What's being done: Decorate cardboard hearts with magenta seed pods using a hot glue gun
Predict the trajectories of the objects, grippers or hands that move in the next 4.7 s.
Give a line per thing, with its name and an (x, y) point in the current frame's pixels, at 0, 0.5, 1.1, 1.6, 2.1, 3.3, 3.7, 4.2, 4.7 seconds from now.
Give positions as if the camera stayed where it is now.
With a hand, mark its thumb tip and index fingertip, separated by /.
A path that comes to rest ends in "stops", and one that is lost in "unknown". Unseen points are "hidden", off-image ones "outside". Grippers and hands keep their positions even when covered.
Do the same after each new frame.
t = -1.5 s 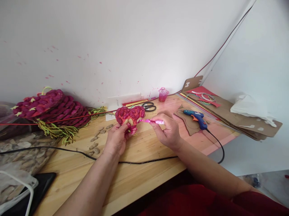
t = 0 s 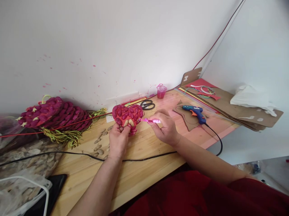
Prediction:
left hand: (134, 124)/(129, 120) (134, 124)/(129, 119) (134, 126)/(129, 121) (135, 127)/(130, 121) (134, 126)/(130, 121) (132, 125)/(128, 123) (131, 125)/(128, 124) (128, 126)/(128, 124) (127, 127)/(128, 124)

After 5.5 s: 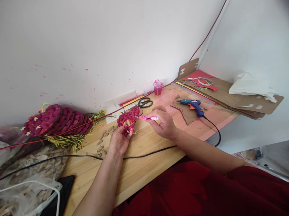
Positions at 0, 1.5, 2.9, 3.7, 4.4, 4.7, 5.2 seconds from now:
right hand: (148, 120)/(147, 119) (149, 117)/(148, 117) (151, 115)/(149, 116) (150, 116)/(149, 114) (150, 115)/(150, 115) stops

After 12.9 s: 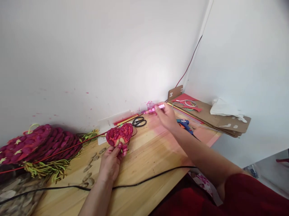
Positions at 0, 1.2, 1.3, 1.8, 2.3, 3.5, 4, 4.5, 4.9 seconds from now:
heart covered with magenta pods: (120, 137) (120, 135) (120, 135) (123, 136) (123, 138) (125, 138) stops
pink paintbrush: (154, 109) (152, 101) (151, 102) (140, 122) (128, 141) (129, 141) (131, 140) (132, 139) (133, 137)
left hand: (124, 144)/(121, 143) (125, 144)/(124, 142) (125, 143)/(123, 142) (126, 144)/(125, 144) (126, 148)/(127, 143) (127, 149)/(128, 143) (126, 149)/(128, 141) stops
right hand: (154, 106)/(154, 108) (149, 103)/(152, 104) (150, 103)/(152, 103) (140, 119)/(140, 119) (128, 141)/(128, 140) (129, 142)/(128, 142) (131, 141)/(130, 141) (132, 140)/(131, 140) (132, 138)/(131, 138)

